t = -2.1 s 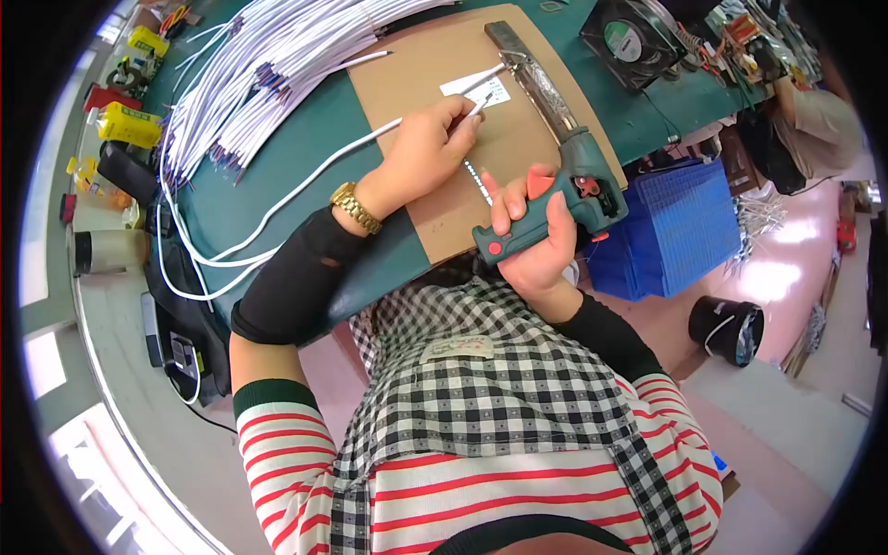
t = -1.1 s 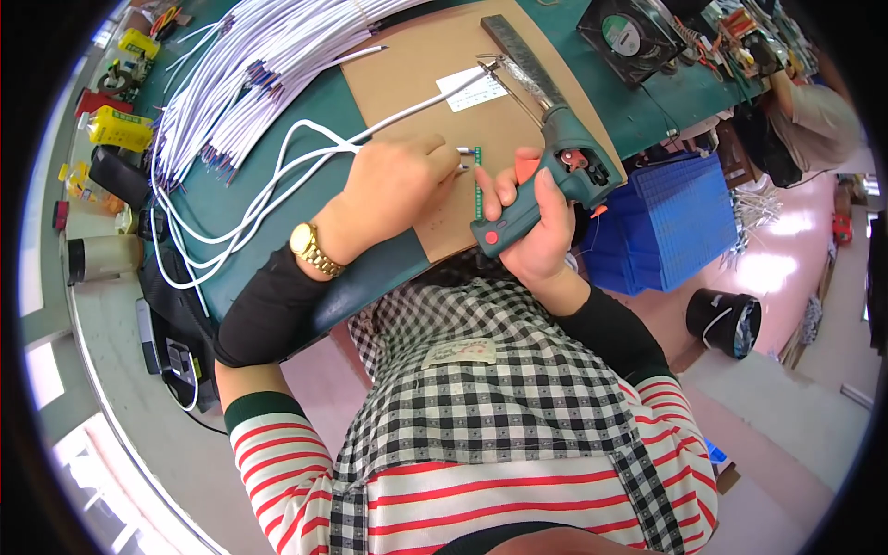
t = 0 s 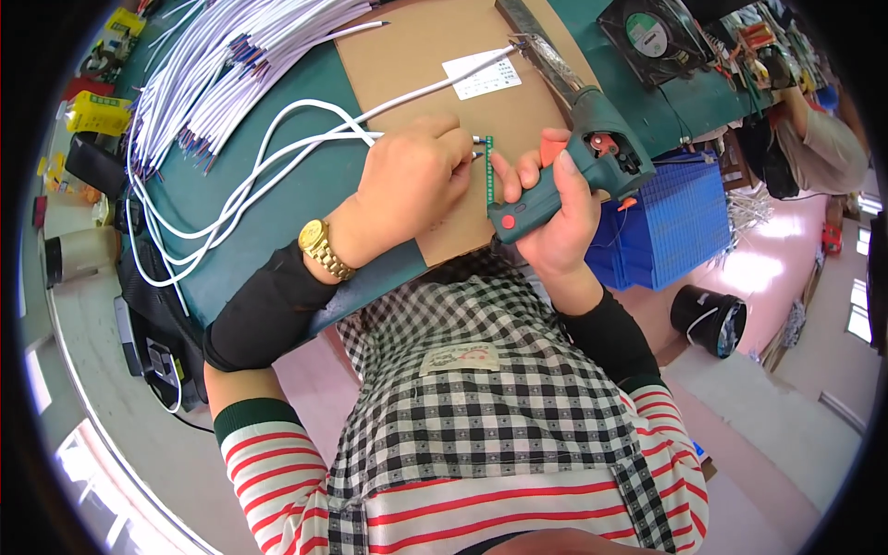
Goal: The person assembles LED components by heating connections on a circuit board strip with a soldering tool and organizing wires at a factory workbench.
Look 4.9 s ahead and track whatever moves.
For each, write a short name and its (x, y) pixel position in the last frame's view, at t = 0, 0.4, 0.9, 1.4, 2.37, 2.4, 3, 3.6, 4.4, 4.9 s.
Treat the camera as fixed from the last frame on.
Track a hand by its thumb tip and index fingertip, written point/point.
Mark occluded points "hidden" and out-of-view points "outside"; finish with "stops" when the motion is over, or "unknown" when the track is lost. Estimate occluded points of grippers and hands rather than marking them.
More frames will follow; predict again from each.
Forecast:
green soldering gun: (599, 142) (596, 137) (592, 110) (593, 121) (594, 118) (593, 117) (598, 118) (601, 145) stops
green circuit board strip: (490, 171) (490, 170) (498, 168) (502, 168) (505, 168) (506, 168) (505, 173) (507, 158) (516, 170) (514, 174)
left hand: (465, 163)/(456, 161) (464, 163)/(457, 161) (468, 159)/(461, 158) (474, 166)/(466, 164) (479, 159)/(484, 148) (479, 159)/(486, 147) (480, 155)/(479, 144) (481, 154)/(484, 146) (492, 167)/(494, 160) (485, 172)/(496, 164)
right hand: (569, 155)/(547, 132) (563, 150)/(546, 131) (571, 127)/(540, 110) (576, 141)/(539, 122) (583, 133)/(544, 118) (582, 132)/(544, 117) (581, 136)/(549, 115) (563, 181)/(551, 141) (566, 172)/(560, 140) (574, 175)/(559, 142)

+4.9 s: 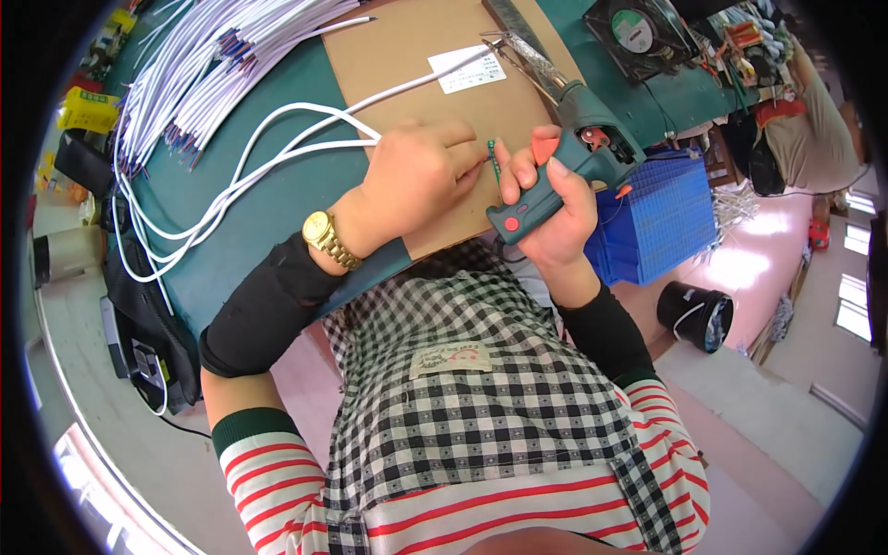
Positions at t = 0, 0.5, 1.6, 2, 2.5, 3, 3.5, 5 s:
green soldering gun: (588, 135) (588, 132) (601, 258) (578, 276) (569, 282) (595, 278) (607, 259) (632, 223)
green circuit board strip: (495, 164) (496, 166) (500, 179) (500, 179) (500, 179) (500, 179) (500, 179) (439, 62)
white cable: (243, 183) (243, 183) (243, 183) (243, 183) (243, 183) (243, 183) (243, 183) (257, 153)
white cable: (248, 144) (247, 148) (243, 148) (239, 146) (239, 146) (243, 144) (242, 148) (242, 119)
white cable: (275, 160) (275, 160) (275, 160) (275, 160) (275, 160) (275, 160) (275, 160) (293, 68)
left hand: (466, 164)/(477, 155) (469, 169)/(480, 161) (477, 166)/(471, 170) (469, 164)/(476, 159) (469, 163)/(475, 158) (472, 163)/(476, 159) (469, 163)/(478, 158) outside
right hand: (556, 164)/(540, 132) (560, 157)/(537, 130) (559, 292)/(562, 254) (543, 309)/(537, 298) (533, 316)/(532, 307) (550, 307)/(555, 267) (561, 293)/(571, 250) (593, 245)/(595, 208)

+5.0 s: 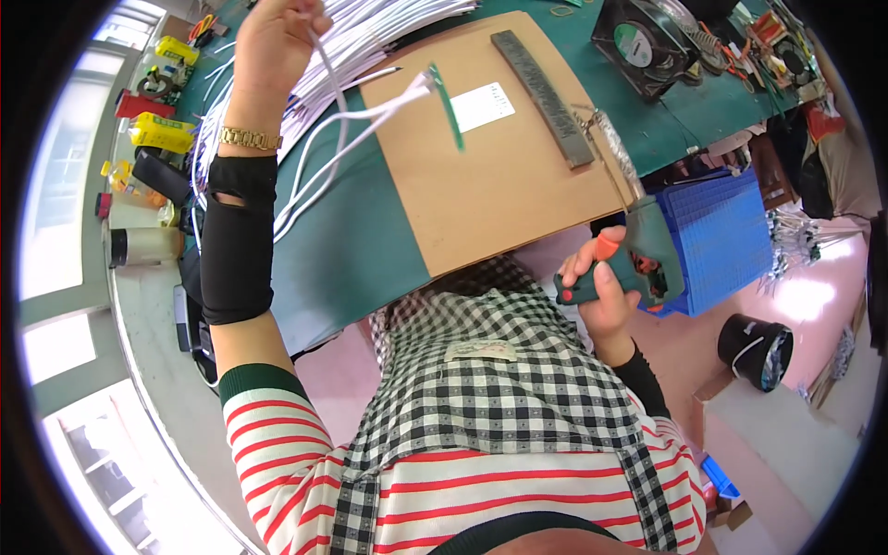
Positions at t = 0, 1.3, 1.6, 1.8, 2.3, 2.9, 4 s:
green soldering gun: (642, 243) (571, 186) (586, 186) (593, 178) (621, 198) (618, 193) (606, 189)
green circuit board strip: (447, 107) (493, 208) (513, 206) (521, 195) (533, 190) (527, 199) (518, 202)
white cable: (316, 183) (323, 200) stops
white cable: (304, 153) (306, 176) stops
white cable: (341, 111) hidden hidden (168, 123) (305, 117) (298, 129) (330, 111)
right hand: (602, 266)/(605, 229) (524, 217)/(538, 181) (534, 213)/(544, 179) (542, 210)/(553, 176) (556, 220)/(573, 182) (557, 222)/(572, 183) (549, 224)/(560, 184)

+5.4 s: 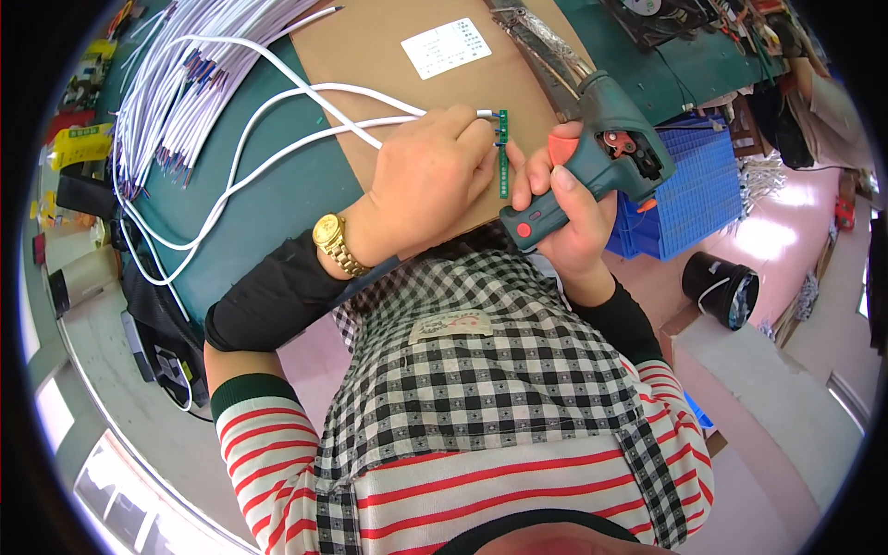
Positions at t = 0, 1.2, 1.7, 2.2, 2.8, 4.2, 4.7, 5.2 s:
green soldering gun: (610, 136) (629, 237) (606, 262) (604, 271) (610, 265) (637, 247) (614, 250) (635, 256)
white cable: (271, 58) (278, 55) (280, 54) (282, 53) (289, 48) (280, 37) (283, 38) (287, 43)
right hand: (558, 172)/(559, 127) (564, 271)/(580, 229) (564, 293)/(569, 274) (561, 291)/(562, 276) (568, 289)/(573, 266) (590, 279)/(598, 245) (567, 286)/(572, 270) (585, 288)/(595, 252)

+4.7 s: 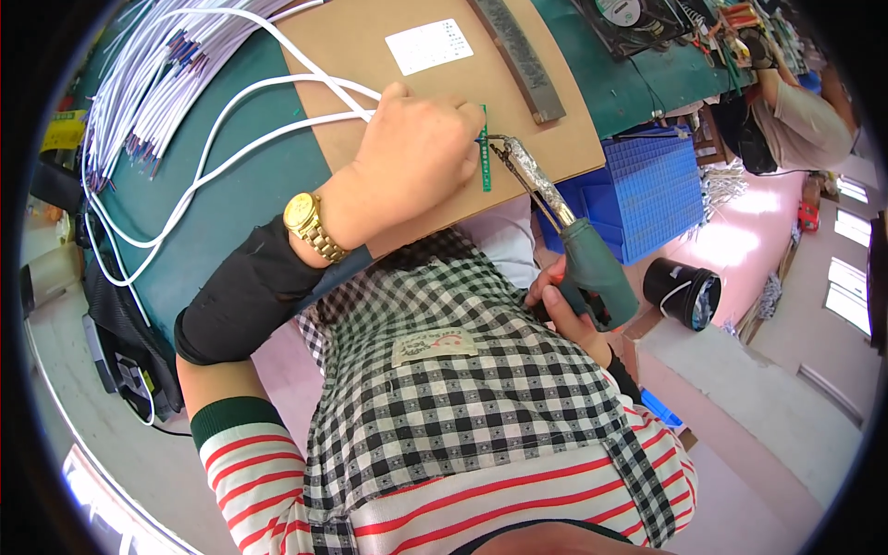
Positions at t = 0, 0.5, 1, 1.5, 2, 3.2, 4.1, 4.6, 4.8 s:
green soldering gun: (587, 254) (610, 259) (588, 254) (606, 263) (588, 256) (618, 200) (654, 197) (675, 213) (672, 216)
white cable: (268, 25) (270, 31) (271, 32) (276, 34) (275, 37) (251, 15) (259, 21) (242, 43) (242, 43)
left hand: (461, 142)/(452, 140) (456, 144)/(454, 138) (458, 144)/(456, 137) (461, 139)/(454, 137) (461, 140)/(453, 138) (456, 141)/(444, 143) (455, 142)/(443, 139) (416, 35)/(414, 19) outside
right hand: (540, 291)/(544, 275) (560, 292)/(569, 256) (543, 294)/(548, 262) (555, 293)/(564, 256) (544, 291)/(544, 270) (638, 258)/(628, 228) (614, 226)/(613, 182) (622, 239)/(631, 195) (624, 243)/(632, 195)

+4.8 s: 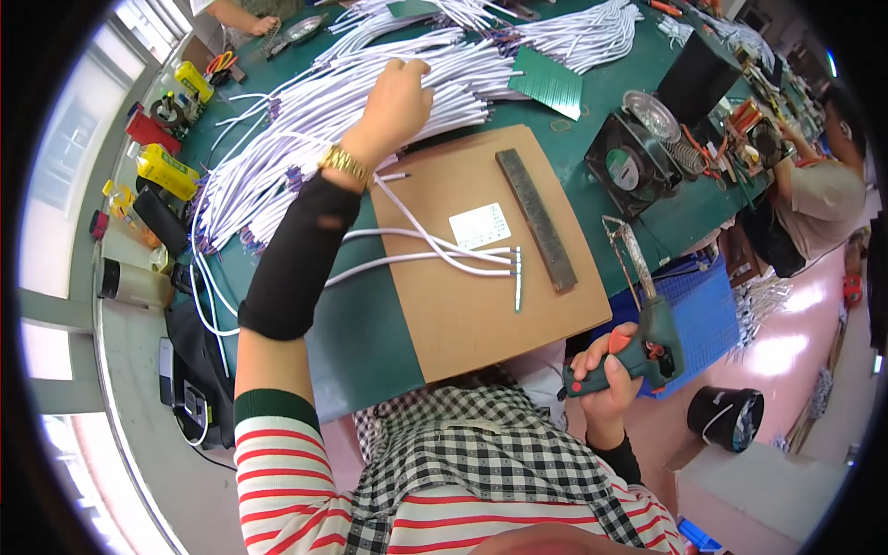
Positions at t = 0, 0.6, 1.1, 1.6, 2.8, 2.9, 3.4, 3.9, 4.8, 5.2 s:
green soldering gun: (652, 333) (654, 332) (658, 335) (632, 324) (613, 299) (614, 298) (621, 292) (620, 288) (617, 408) (607, 408)
green circuit board strip: (518, 279) (518, 279) (518, 279) (518, 279) (537, 301) stops
white cable: hidden outside (277, 126) (403, 194) (409, 207) stops
left hand: (429, 88)/(427, 72) outside (437, 10)/(456, 34) (505, 293)/(504, 282) (518, 313)/(512, 304) (518, 312)/(515, 304) (523, 308)/(520, 300) stops
right hand: (614, 359)/(621, 323) (612, 358)/(621, 324) (618, 361)/(626, 325) (593, 347)/(596, 313) (574, 327)/(577, 288) (574, 327)/(578, 287) (588, 321)/(586, 284) (598, 317)/(585, 283) (575, 425)/(584, 405) (569, 430)/(575, 417)

